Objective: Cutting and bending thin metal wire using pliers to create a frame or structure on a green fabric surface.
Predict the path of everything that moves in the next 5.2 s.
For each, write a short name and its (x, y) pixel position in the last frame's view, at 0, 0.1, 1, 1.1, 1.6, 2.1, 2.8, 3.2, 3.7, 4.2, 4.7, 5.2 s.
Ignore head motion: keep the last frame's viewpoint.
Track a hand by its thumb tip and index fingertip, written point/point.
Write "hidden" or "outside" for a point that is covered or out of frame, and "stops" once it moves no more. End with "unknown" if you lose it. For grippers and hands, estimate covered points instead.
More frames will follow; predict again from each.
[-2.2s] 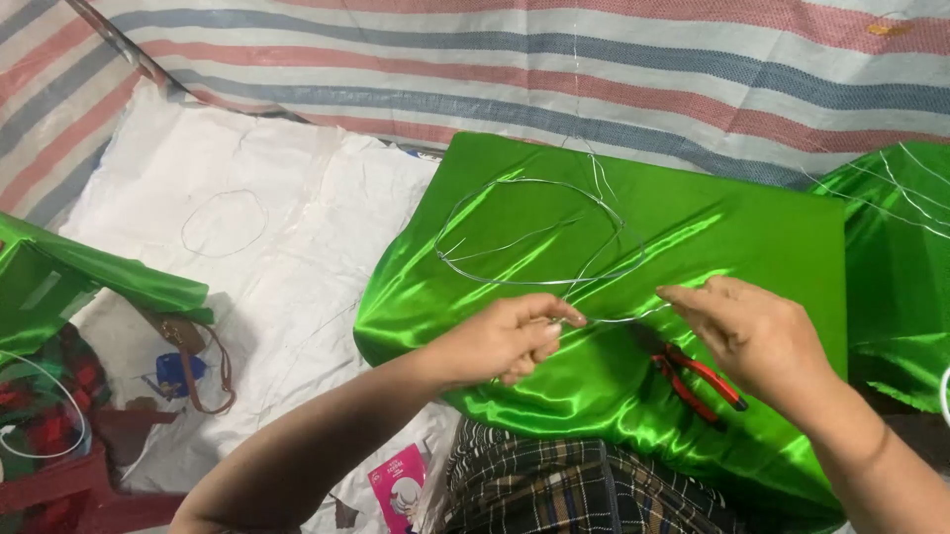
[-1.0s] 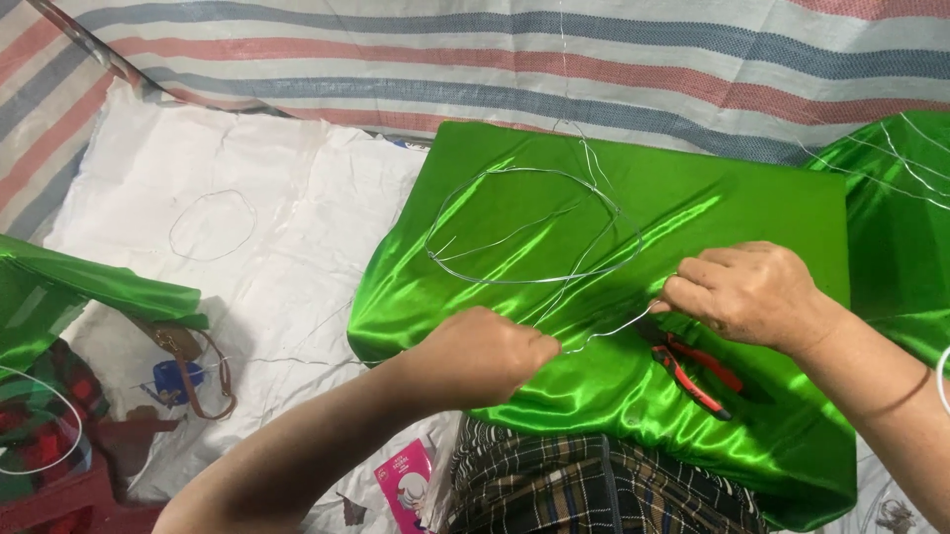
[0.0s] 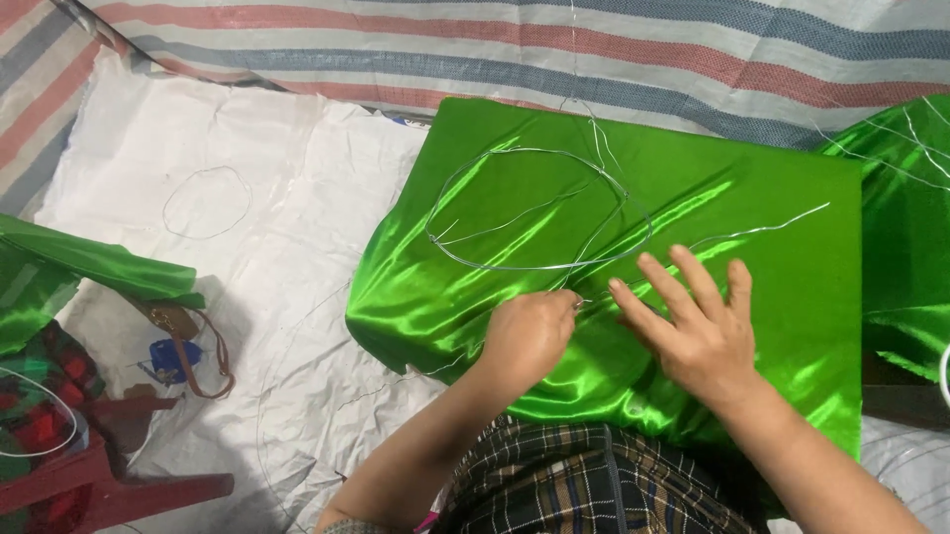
red and black pliers: (680, 351) (679, 350) (674, 347) (678, 345) (635, 367) (611, 341) (618, 363) (596, 394) (602, 390) (606, 366) (603, 360) (603, 357)
long kinked silver wire: (600, 295) (602, 311) (571, 268) (578, 272) (586, 273) (593, 289) (607, 307) (609, 330) (578, 311) stops
left hand: (566, 310)/(573, 306) (572, 320)/(577, 317) (539, 298)/(547, 289) (549, 302)/(556, 298) (559, 303)/(565, 305) (560, 304)/(557, 304) (573, 322)/(571, 309) (576, 350)/(582, 351) (558, 334)/(578, 338) (553, 344)/(571, 339) stops
right hand: (624, 305)/(614, 284) (631, 288)/(610, 284) (671, 364)/(674, 321) (679, 361)/(682, 317) (648, 414)/(615, 343) (621, 392)/(612, 332) (624, 397)/(616, 363) (596, 437)/(567, 372) (604, 418)/(582, 425) (611, 397)/(587, 365) (604, 383)/(593, 368) (595, 386)/(623, 329)

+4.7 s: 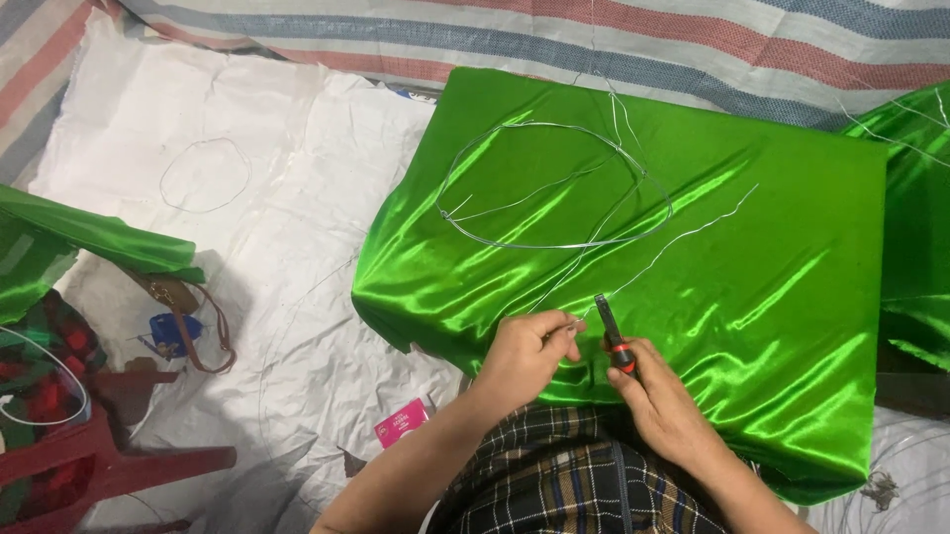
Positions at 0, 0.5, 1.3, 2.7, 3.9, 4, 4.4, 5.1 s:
left hand: (570, 336)/(584, 327) (564, 338)/(578, 329) (571, 334)/(586, 330) (579, 332)/(594, 338) (590, 326)/(608, 328) stops
right hand: (616, 371)/(604, 356) (605, 374)/(636, 317) (625, 379)/(615, 348) (635, 392)/(620, 336) (632, 387)/(621, 322) (632, 386)/(623, 320) (630, 384)/(622, 321) (629, 384)/(621, 331)

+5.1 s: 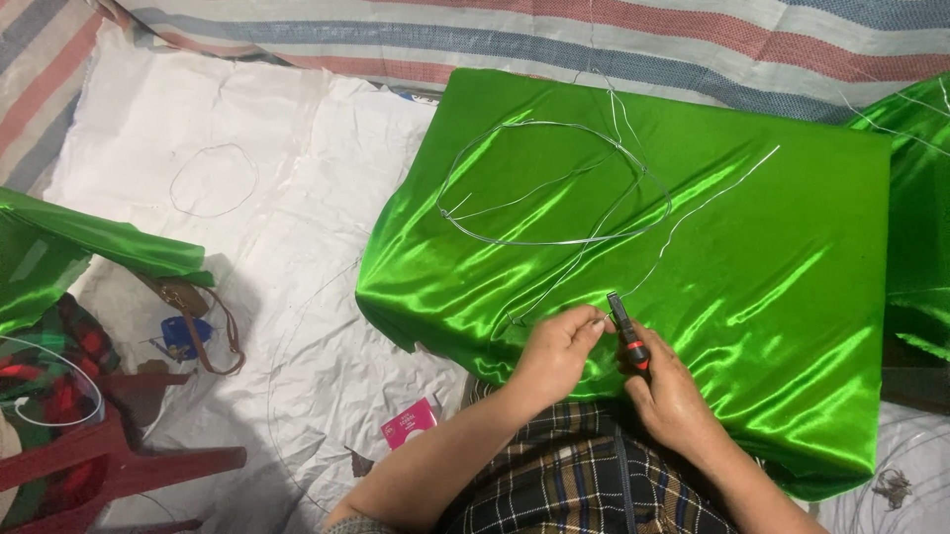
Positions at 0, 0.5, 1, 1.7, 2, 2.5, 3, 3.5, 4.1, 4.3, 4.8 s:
right hand: (634, 380)/(625, 328) (634, 386)/(613, 345) (642, 384)/(622, 339) (634, 383)/(620, 357) (633, 383)/(614, 340) (638, 388)/(630, 329) (642, 383)/(634, 317) (635, 385)/(623, 330) (636, 393)/(626, 331) (636, 390)/(625, 333) (642, 389)/(635, 337)

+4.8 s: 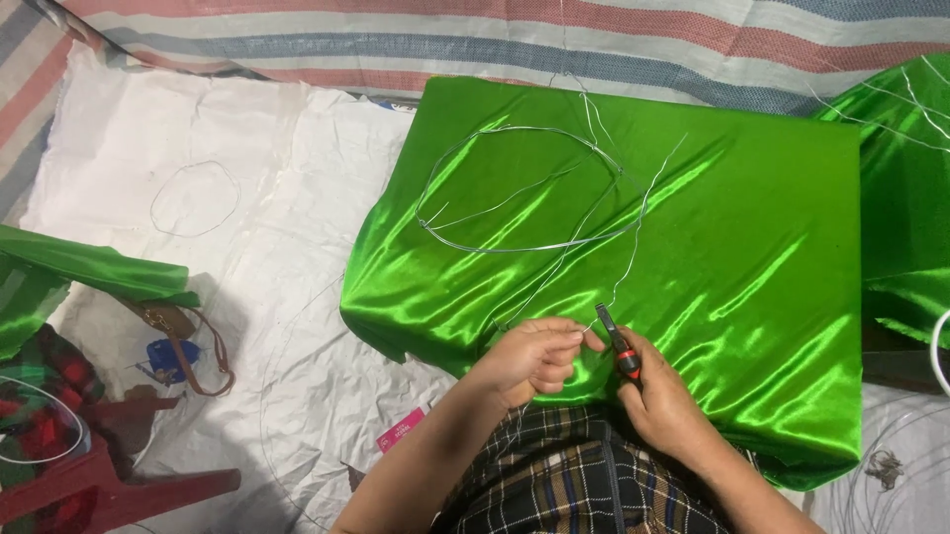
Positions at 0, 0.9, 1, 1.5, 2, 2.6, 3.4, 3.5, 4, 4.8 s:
red and black pliers: (622, 352) (622, 336) (618, 332) (614, 324) (614, 325) (613, 324) (607, 325) (606, 326) (613, 331) (678, 296)
long kinked silver wire: (601, 311) (603, 303) (603, 301) (606, 290) (607, 290) (606, 290) (602, 293) (602, 294) (600, 308) (568, 357)
left hand: (576, 334)/(597, 345) (576, 338)/(586, 334) (582, 340)/(590, 332) (590, 333)/(604, 304) (590, 333)/(608, 318) (588, 333)/(605, 313) (585, 333)/(578, 306) (582, 330)/(580, 308) (573, 347)/(580, 324) (527, 384)/(550, 379)
right hand: (629, 384)/(620, 333) (617, 378)/(598, 349) (616, 377)/(599, 343) (605, 363)/(589, 332) (604, 361)/(593, 334) (607, 366)/(591, 341) (600, 359)/(594, 332) (598, 361)/(592, 336) (605, 366)/(595, 334) (667, 340)/(651, 285)

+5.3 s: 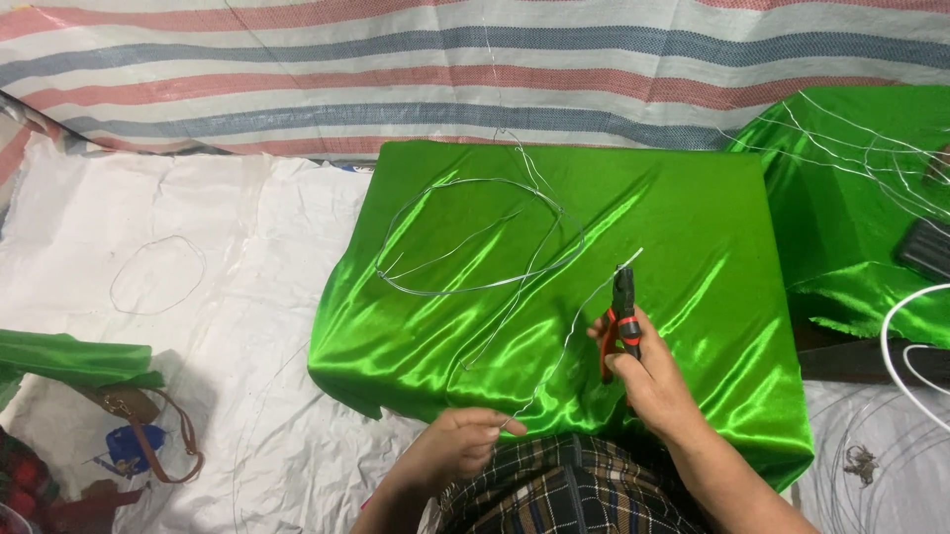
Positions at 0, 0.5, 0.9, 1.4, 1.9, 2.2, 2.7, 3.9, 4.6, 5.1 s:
red and black pliers: (622, 322) (618, 321) (618, 323) (624, 315) (639, 313) (631, 322) (609, 346) (609, 346) (647, 291) (619, 340)
long kinked silver wire: (527, 402) (531, 401) (541, 410) (544, 402) (512, 334) (557, 293) (534, 300) (488, 252) (535, 275) (540, 269)
left hand: (496, 435)/(519, 432) (508, 423)/(534, 424) (513, 430)/(540, 433) (506, 426)/(526, 420) (486, 360)/(495, 350) (533, 311)/(537, 300) (473, 309)/(475, 311) (459, 272)/(454, 265) (524, 308)/(540, 315) (522, 302)/(536, 322)
right hand: (613, 363)/(599, 321) (606, 366)/(600, 315) (610, 365)/(600, 316) (613, 347)/(604, 324) (638, 328)/(643, 291) (563, 293)/(558, 279) (566, 290)/(559, 285) (663, 272)/(656, 260) (682, 332)/(678, 324) (614, 386)/(603, 325)

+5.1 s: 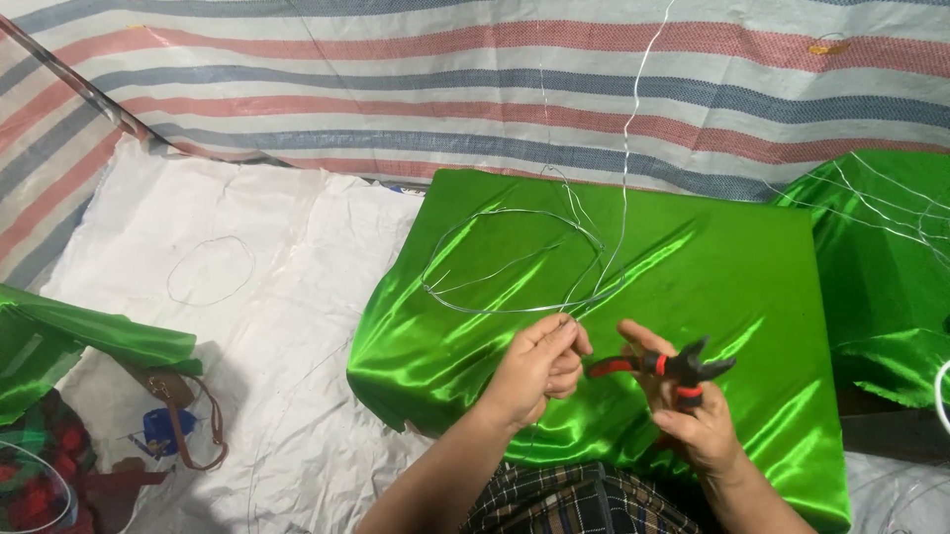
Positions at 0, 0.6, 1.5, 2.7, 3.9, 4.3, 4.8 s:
red and black pliers: (668, 371) (611, 357) (602, 354) (629, 343) (690, 385) stops
long kinked silver wire: (591, 295) (598, 306) (585, 304) (610, 295) (641, 385) (837, 283) outside
left hand: (569, 325)/(582, 346) (578, 329)/(581, 356) (578, 337)/(576, 347) (596, 337)/(591, 344) (569, 387)/(558, 392) (536, 420)/(522, 395) (483, 397)/(471, 374)
right hand: (655, 418)/(649, 356) (611, 393)/(606, 379) (601, 386)/(615, 342) (615, 371)/(612, 356) (619, 386)/(623, 339) (868, 284)/(860, 273) outside

